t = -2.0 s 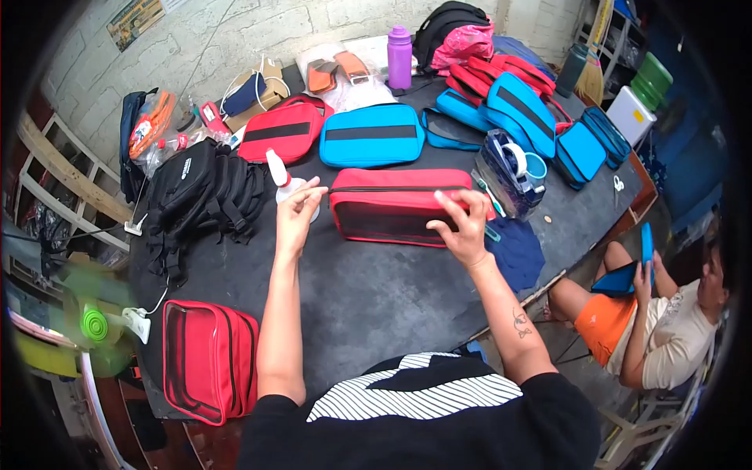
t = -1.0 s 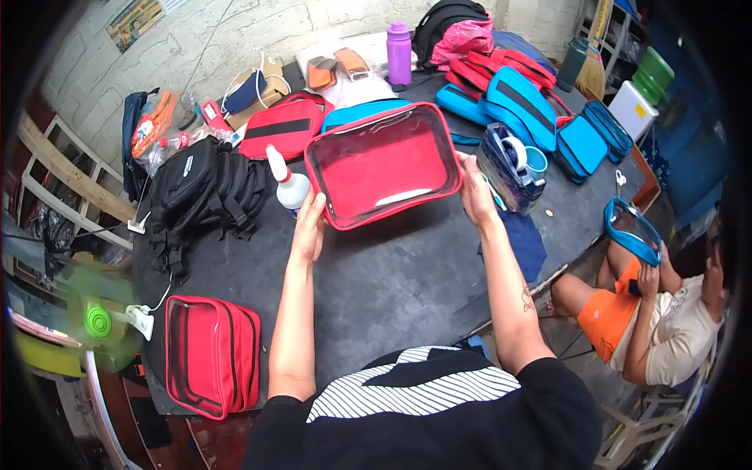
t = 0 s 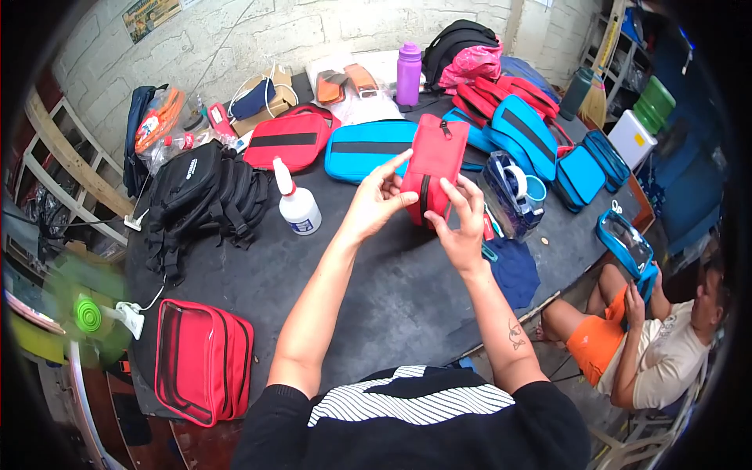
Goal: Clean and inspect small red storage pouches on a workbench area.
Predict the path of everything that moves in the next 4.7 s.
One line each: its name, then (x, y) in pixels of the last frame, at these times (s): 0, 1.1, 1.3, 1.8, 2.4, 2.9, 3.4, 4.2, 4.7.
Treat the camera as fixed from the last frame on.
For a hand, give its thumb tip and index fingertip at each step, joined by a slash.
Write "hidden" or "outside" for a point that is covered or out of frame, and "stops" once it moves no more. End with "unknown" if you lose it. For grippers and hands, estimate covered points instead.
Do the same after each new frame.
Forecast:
red pouch with clear window: (432, 168) (447, 183) (459, 182) (456, 174) (438, 177) (436, 177) (435, 178) (450, 180) (450, 177)
small thread snips: (488, 221) (486, 212) (494, 227) (475, 159) (451, 153) (449, 151) (450, 158) (456, 158) (465, 138)
left hand: (417, 198)/(411, 153) (434, 206)/(404, 144) (449, 204)/(425, 143) (457, 193)/(424, 140) (467, 192)/(430, 139) (468, 192)/(430, 140) (464, 191)/(430, 140) (453, 194)/(436, 145) (436, 167)/(430, 156)
right hand: (428, 214)/(443, 182) (479, 236)/(486, 224) (495, 248)/(495, 241) (489, 152)/(491, 147) (467, 152)/(470, 150) (467, 153)/(469, 145) (465, 159)/(468, 153) (474, 161)/(466, 146) (456, 161)/(466, 127)

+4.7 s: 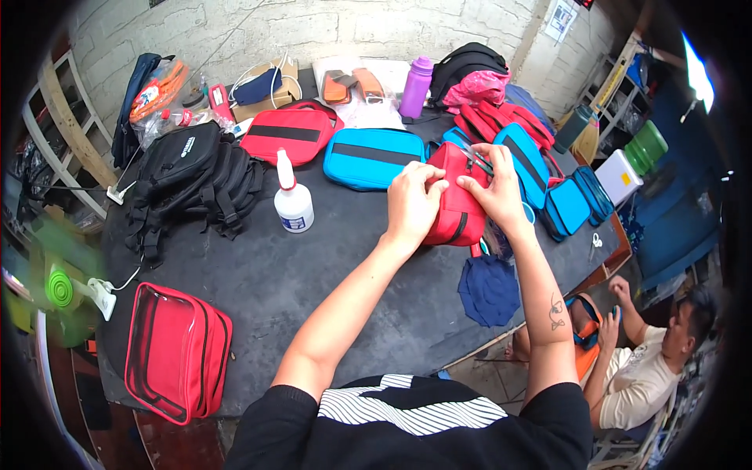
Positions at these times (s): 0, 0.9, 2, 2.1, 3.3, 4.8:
red pouch with clear window: (454, 195) (458, 195) (441, 193) (442, 193) (444, 190) (409, 209)
small thread snips: (477, 160) (475, 164) (474, 176) (475, 176) (475, 185) (444, 186)
left hand: (442, 183)/(438, 172) (458, 191)/(436, 158) (474, 196)/(444, 172) (475, 197)/(443, 173) (473, 191)/(443, 176) (410, 214)/(385, 148)
right hand: (461, 181)/(476, 149) (462, 179)/(478, 152) (481, 179)/(486, 176) (482, 178)/(486, 174) (484, 193)/(487, 178) (429, 210)/(440, 168)

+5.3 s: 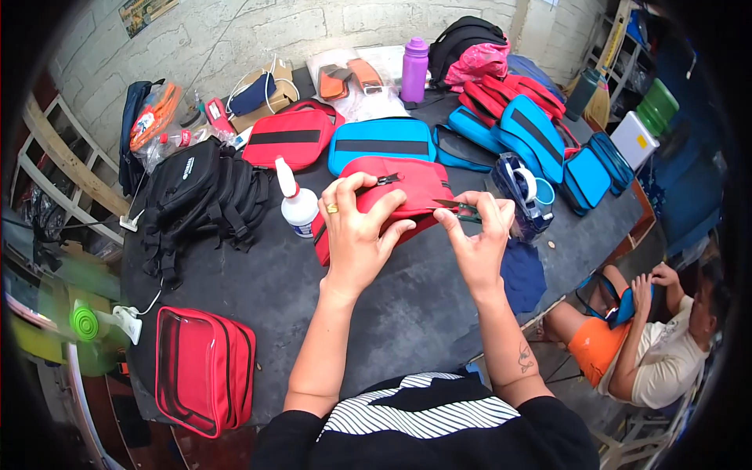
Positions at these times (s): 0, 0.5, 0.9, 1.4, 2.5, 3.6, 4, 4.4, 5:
red pouch with clear window: (388, 204) (385, 209) (386, 210) (393, 204) (428, 191) (388, 214) (389, 213) (397, 210) (397, 195)
small thread snips: (458, 210) (458, 218) (457, 217) (479, 210) (479, 208) (493, 202) (480, 216) (493, 228) (487, 192)
left hand: (409, 223)/(397, 200) (402, 230)/(401, 211) (409, 234)/(407, 216) (405, 228)/(400, 209) (418, 219)/(395, 170) (299, 238)/(302, 225) (313, 226)/(318, 202) (316, 235)/(305, 203) (344, 211)/(328, 181)
right hand: (436, 215)/(461, 202) (434, 221)/(460, 213) (434, 221)/(461, 214) (451, 218)/(470, 211) (445, 212)/(455, 200) (480, 198)/(474, 192) (457, 216)/(452, 202) (473, 225)/(474, 214) (469, 185)/(462, 183)

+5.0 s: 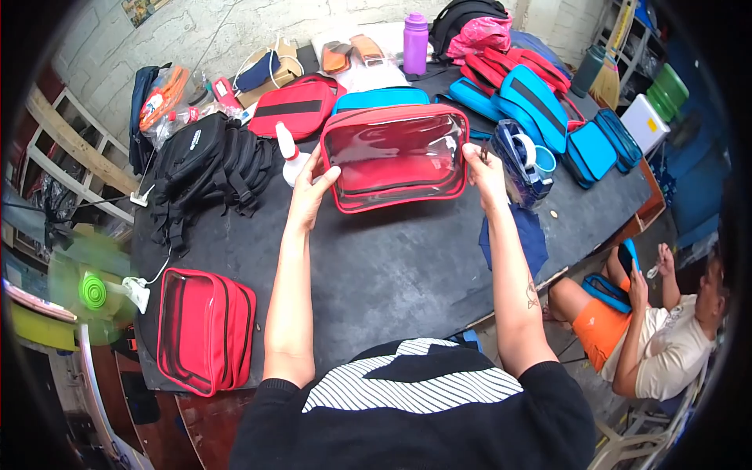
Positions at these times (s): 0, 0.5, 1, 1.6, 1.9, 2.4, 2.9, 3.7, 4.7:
red pouch with clear window: (395, 159) (356, 173) (177, 326) (165, 324) stops
small thread snips: (484, 154) (470, 158) (447, 177) (446, 148) (459, 79) (471, 60) (483, 42) (562, 79) (581, 70)
bunch of unzipped red pouches: (490, 68) (490, 68) (490, 68) (490, 68) (490, 68) (489, 72) (468, 35) (428, 99) (428, 99)
red zippered pouch: hidden hidden hidden hidden hidden hidden hidden (561, 110) (557, 91)
red pouch with clear window: (538, 67) (538, 67) (538, 67) (538, 67) (538, 67) (538, 67) (538, 67) (534, 73) (556, 65)
left hand: (340, 170)/(327, 144) (284, 182)/(265, 157) (140, 383)/(148, 373) (313, 207)/(310, 197) (395, 226)/(388, 202) (393, 235)/(386, 210) (391, 235)/(385, 211) (379, 239)/(374, 211) (382, 241)/(374, 217)
right hand: (464, 147)/(460, 146) (451, 146)/(438, 144) (430, 181)/(424, 185) (435, 145)/(423, 160) (446, 84)/(450, 85) (489, 94)/(501, 55) (480, 42)/(484, 31) (558, 84)/(563, 79) (579, 75)/(583, 68)

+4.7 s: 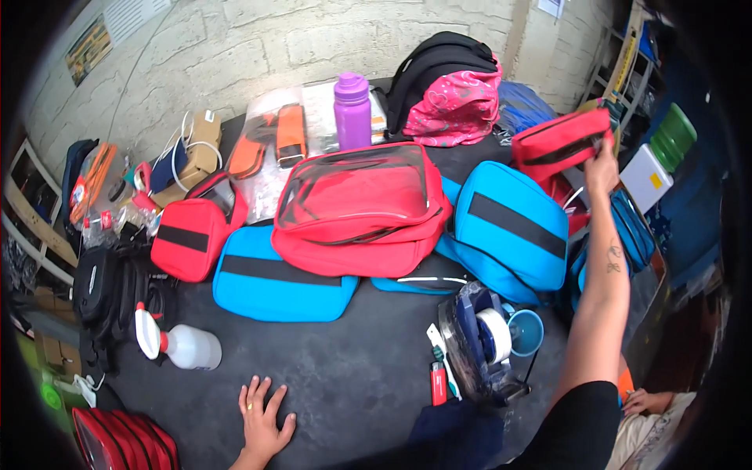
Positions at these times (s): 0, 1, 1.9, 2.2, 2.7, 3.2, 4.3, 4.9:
small thread snips: (596, 146) (422, 108) outside outside (430, 435) (345, 463) (332, 423) (349, 418)
red zippered pouch: (562, 186) (351, 213) stops
red pouch with clear window: (562, 141) (299, 149) outside outside (285, 416) (277, 427) (275, 425) (279, 420)
left hand: (292, 418)/(283, 391) (303, 402)/(291, 378) (234, 442)/(223, 438) (248, 456)/(231, 446) (216, 464)/(204, 452) (310, 417)/(300, 399) (293, 404)/(278, 387) (296, 425)/(296, 409)
right hand: (592, 153)/(599, 142) (407, 135)/(429, 93) outside (404, 455)/(399, 459) (421, 431)/(429, 417) (348, 463)/(350, 451) (315, 430)/(339, 416) (338, 428)/(365, 404)

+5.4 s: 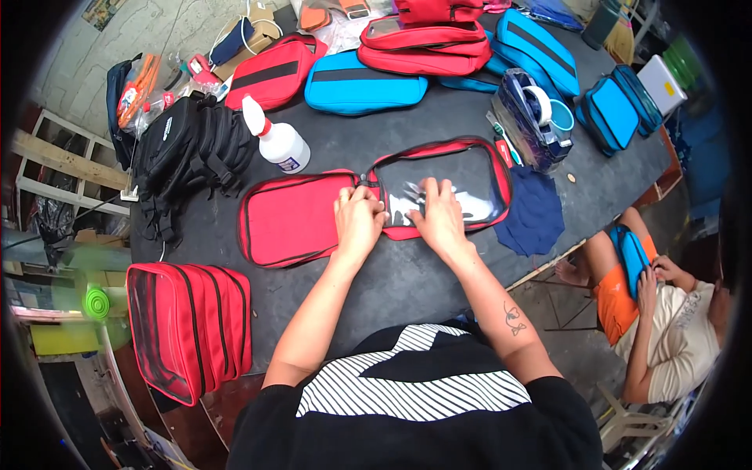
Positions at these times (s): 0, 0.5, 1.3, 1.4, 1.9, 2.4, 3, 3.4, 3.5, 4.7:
small thread snips: (418, 197) (404, 210) (402, 212) (402, 213) (421, 204) (484, 202) (444, 214) (454, 221) (452, 221) (477, 203)
red pouch with clear window: (374, 200) (371, 205) (372, 205) (371, 205) (370, 203) (363, 186) (400, 207) (416, 201) (416, 201) (380, 220)
left hand: (386, 216)/(381, 208) (378, 207)/(378, 207) (385, 210)/(385, 208) (389, 215)/(390, 211) (390, 211)/(387, 195) (369, 158)/(376, 148) (410, 193)/(395, 169) (416, 194)/(407, 162) (415, 191)/(405, 162) (399, 225)/(398, 215)
right hand: (414, 211)/(426, 187) (404, 218)/(409, 206) (403, 212)/(409, 211) (403, 212)/(409, 212) (407, 226)/(426, 183) (459, 180)/(469, 180) (429, 183)/(448, 189) (453, 202)/(456, 189) (449, 203)/(448, 189) (455, 208)/(473, 194)

